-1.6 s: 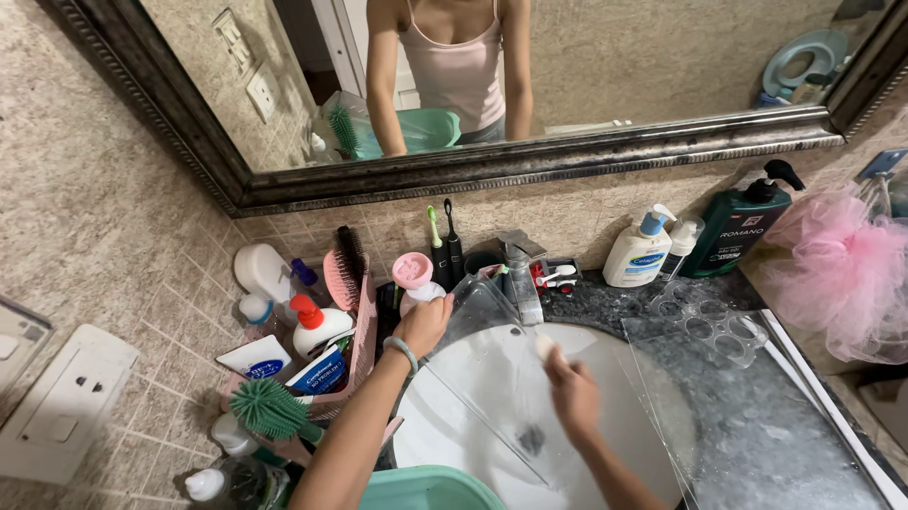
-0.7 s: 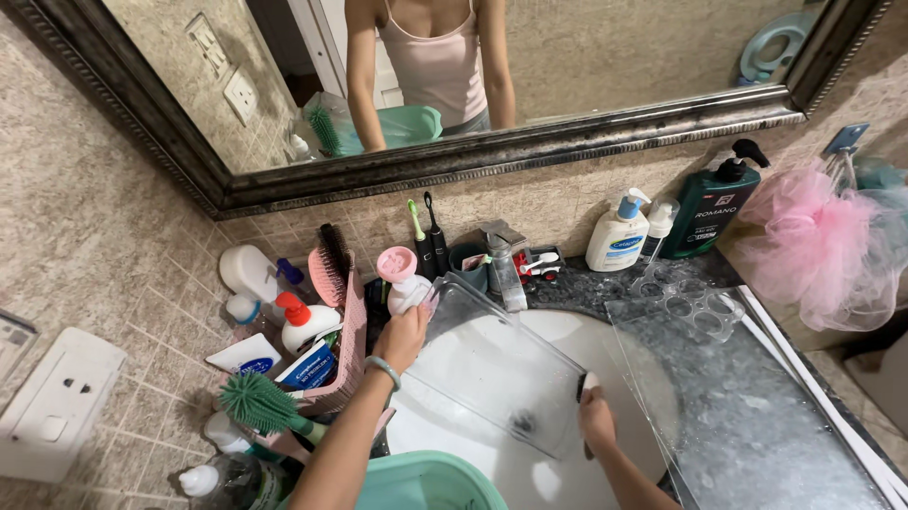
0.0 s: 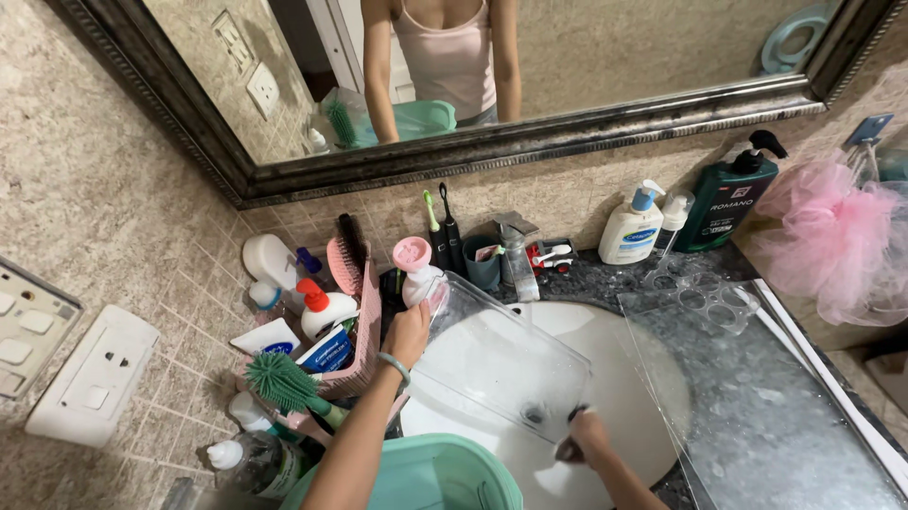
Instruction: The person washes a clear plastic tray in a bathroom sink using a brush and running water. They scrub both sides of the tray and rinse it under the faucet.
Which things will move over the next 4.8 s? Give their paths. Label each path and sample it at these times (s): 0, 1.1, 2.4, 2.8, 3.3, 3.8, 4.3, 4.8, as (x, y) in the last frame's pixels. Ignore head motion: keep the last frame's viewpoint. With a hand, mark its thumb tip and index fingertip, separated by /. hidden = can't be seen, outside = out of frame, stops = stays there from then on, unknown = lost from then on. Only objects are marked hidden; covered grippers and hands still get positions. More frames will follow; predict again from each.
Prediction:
clear plastic tray: (497, 357) (511, 379) (522, 386) (517, 395) (567, 360) (610, 351) (531, 352) (471, 359)
white scrub brush with black bristles: (572, 433) (508, 343) (617, 411) (624, 409) (690, 339) (744, 318) (635, 327) (572, 373)
left hand: (425, 301)/(424, 320) (417, 308)/(440, 345) (427, 307)/(428, 341) (419, 317)/(414, 353) (474, 356)/(454, 372) (511, 360)/(495, 372) (440, 361)/(411, 368) (403, 358)/(375, 338)
right hand: (575, 409)/(572, 421) (500, 351)/(503, 337) (599, 401)/(613, 412) (611, 405)/(624, 414) (676, 324)/(678, 340) (729, 303)/(726, 324) (625, 314)/(624, 327) (559, 352)/(558, 370)

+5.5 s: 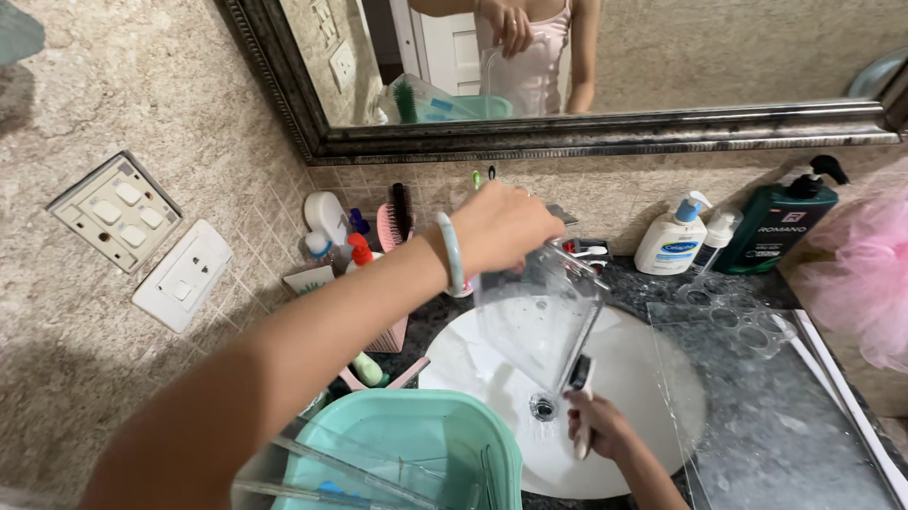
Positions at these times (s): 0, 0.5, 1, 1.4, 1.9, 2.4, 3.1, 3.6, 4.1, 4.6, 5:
clear plastic tray: (539, 312) (560, 290) (618, 228) (640, 201) (688, 178) (671, 183) stops
white scrub brush with black bristles: (583, 401) (599, 386) (616, 364) (620, 344) (618, 405) (622, 425) (793, 453) outside outside outside outside
pair of glass shelves with white trim: (766, 418) (766, 418) (766, 418) (766, 418) (766, 418) (766, 418) (766, 418) (802, 438) (807, 470) (814, 479) outside
clear plastic egg holder: (731, 317) (731, 317) (731, 317) (731, 317) (731, 317) (731, 317) (732, 322) (753, 301) (743, 302) (750, 311) (750, 311)
left hand: (522, 263)/(534, 243) (571, 230)/(564, 232) (574, 140)/(549, 104) (587, 224)/(587, 211) (629, 194)/(632, 185) (644, 210)/(617, 192) (731, 321)/(740, 314) (775, 311)/(776, 311) (775, 316)/(778, 314) (736, 337)/(750, 309) (695, 388)/(679, 353)
right hand: (574, 391)/(573, 394) (597, 371)/(587, 374) (610, 340)/(607, 343) (612, 327)/(614, 326) (601, 389)/(611, 396) (598, 417)/(611, 421) (768, 457)/(773, 444) outside outside outside outside

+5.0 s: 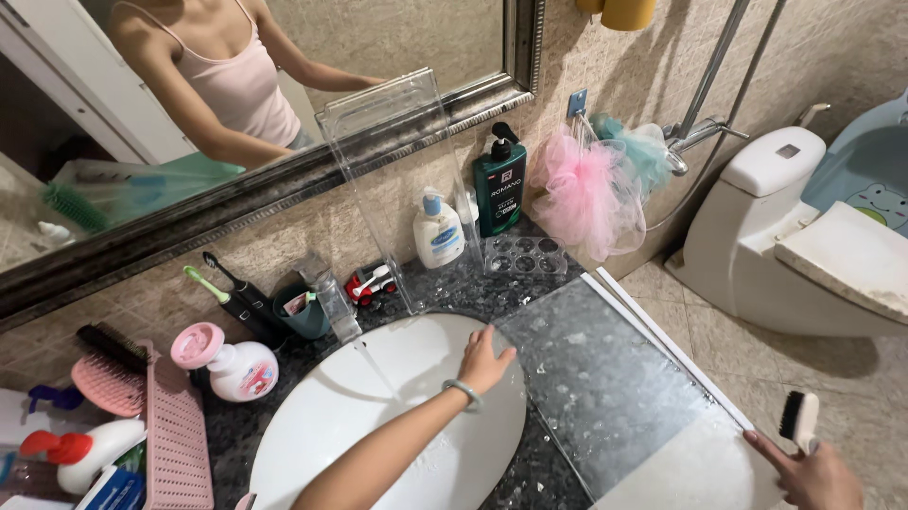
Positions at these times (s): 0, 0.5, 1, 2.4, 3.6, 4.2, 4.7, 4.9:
white scrub brush with black bristles: (802, 428) (805, 442) (788, 430) (671, 356) (569, 351) (478, 367) (458, 403) (457, 411)
pair of glass shelves with white trim: (631, 404) (634, 410) (633, 408) (638, 439) (556, 498) outside stops
left hand: (510, 350)/(489, 326) (497, 331)/(495, 329) (511, 352)/(516, 370) outside outside outside outside outside
right hand: (747, 437)/(793, 466) (749, 450)/(788, 475) (745, 444)/(776, 457) (647, 375)/(686, 385) (566, 393)/(576, 384) (485, 398)/(486, 381) (469, 431)/(473, 405) (477, 445)/(472, 413)

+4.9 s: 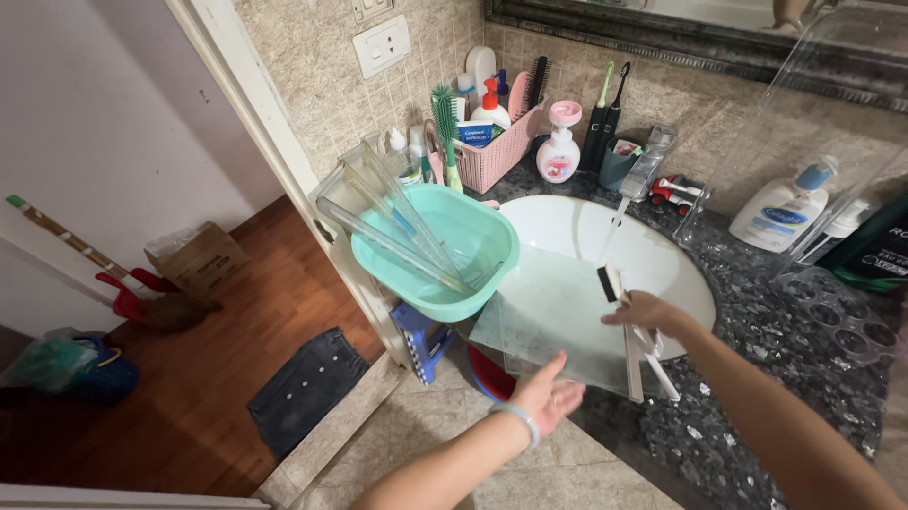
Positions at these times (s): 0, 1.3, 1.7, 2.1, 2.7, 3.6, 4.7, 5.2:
white scrub brush with black bristles: (619, 295) (618, 232) (607, 250) (575, 260) (575, 255) (611, 255) (556, 210) outside
pair of glass shelves with white trim: (565, 323) (575, 248) (581, 291) stops
mint green basin holding clear panels: (434, 251) (434, 251) (434, 251) (434, 251) (434, 251) (434, 251) (448, 246) (700, 335)
left hand: (565, 358)/(561, 361) (612, 216)/(611, 229) (569, 293)/(556, 289) (582, 314)/(535, 276) (588, 314)/(527, 264) (553, 271)/(537, 255) (413, 278)/(404, 253) (634, 323)/(641, 281)
right hand: (605, 320)/(623, 313) (617, 226)/(613, 229) (598, 244)/(597, 244) (579, 259)/(578, 257) (577, 259)/(577, 260) (604, 257)/(617, 265) (540, 239)/(544, 222) (849, 401)/(862, 386)

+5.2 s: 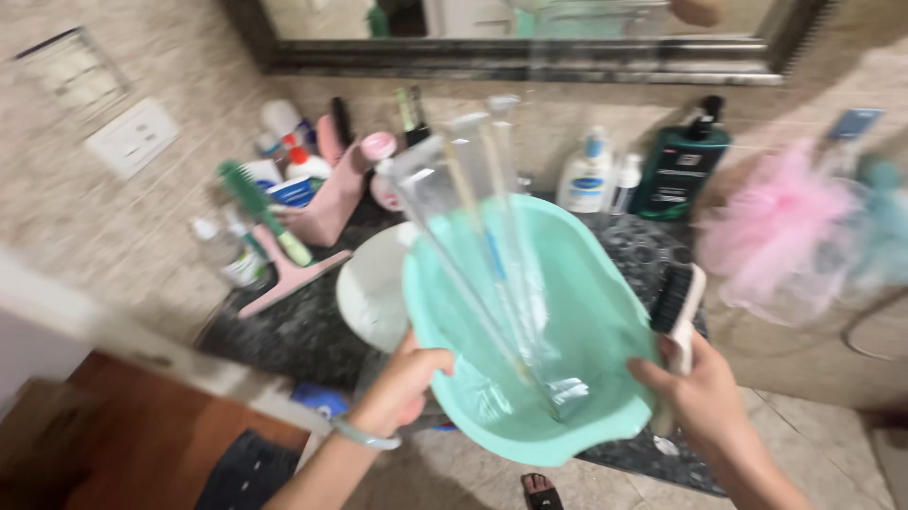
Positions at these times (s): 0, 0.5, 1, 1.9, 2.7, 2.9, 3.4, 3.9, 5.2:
white scrub brush with black bristles: (677, 329) (876, 484) (877, 471) (468, 241) (460, 223) (456, 221) (443, 232) (387, 284) (332, 315)
pair of glass shelves with white trim: (394, 361) (394, 361) (394, 361) (426, 353) (421, 318) (408, 317) (417, 315) (408, 312) (385, 314)
mint green basin holding clear panels: (532, 329) (712, 399) (712, 386) (561, 296) stops
left hand: (449, 365)/(452, 313) (611, 379)/(627, 323) (589, 350)/(568, 309) (356, 379)/(356, 383) (321, 303)/(326, 303) (324, 294)/(315, 297) (406, 220)/(402, 233) (393, 242)/(395, 249) (343, 282)/(341, 287)
right hand: (632, 364)/(640, 343) (791, 490)/(816, 507) (796, 446)/(812, 449) (462, 247)/(462, 246) (448, 224)/(449, 225) (446, 227)/(449, 226) (437, 230)/(441, 231) (434, 226)/(425, 241) (405, 290)/(409, 302)

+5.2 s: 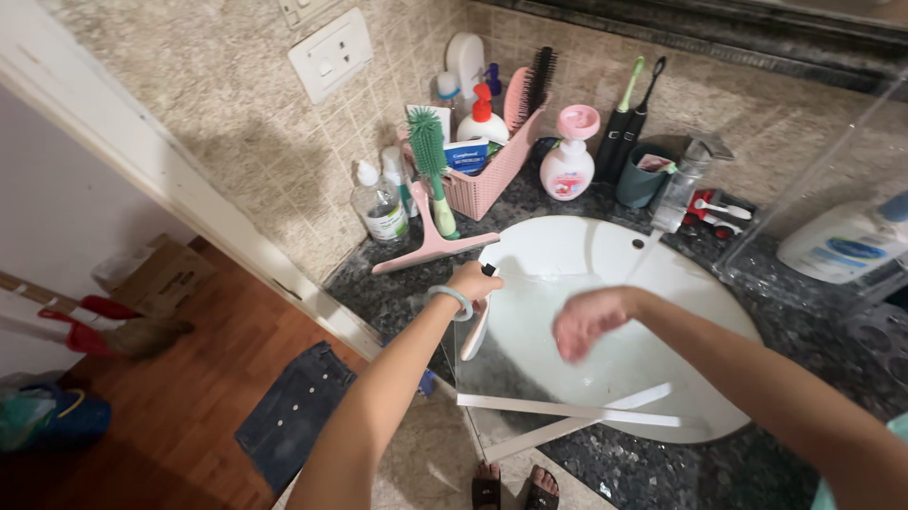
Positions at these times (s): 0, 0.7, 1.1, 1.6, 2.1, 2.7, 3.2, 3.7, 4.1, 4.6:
white scrub brush with black bristles: (478, 315) (539, 321) (628, 352) (613, 408) (645, 381) (636, 320) (592, 300) (509, 301) (511, 326) (646, 281)
pair of glass shelves with white trim: (560, 354) (566, 358) (546, 367) stops
left hand: (501, 283)/(493, 284) (545, 282)/(534, 268) (604, 324)/(578, 294) (532, 392)/(542, 328) (509, 391)/(517, 291) (500, 382)/(463, 278) (498, 384)/(454, 280) (500, 375)/(442, 281) (506, 376)/(447, 286) (509, 371)/(451, 291)
right hand: (569, 314)/(569, 330) (581, 345)/(591, 361) (627, 357)/(631, 341) (619, 425)/(623, 407) (635, 386)/(639, 383) (624, 317)/(622, 311) (588, 305)/(588, 298) (524, 309)/(521, 301) (531, 340)/(533, 327) (649, 265)/(638, 281)

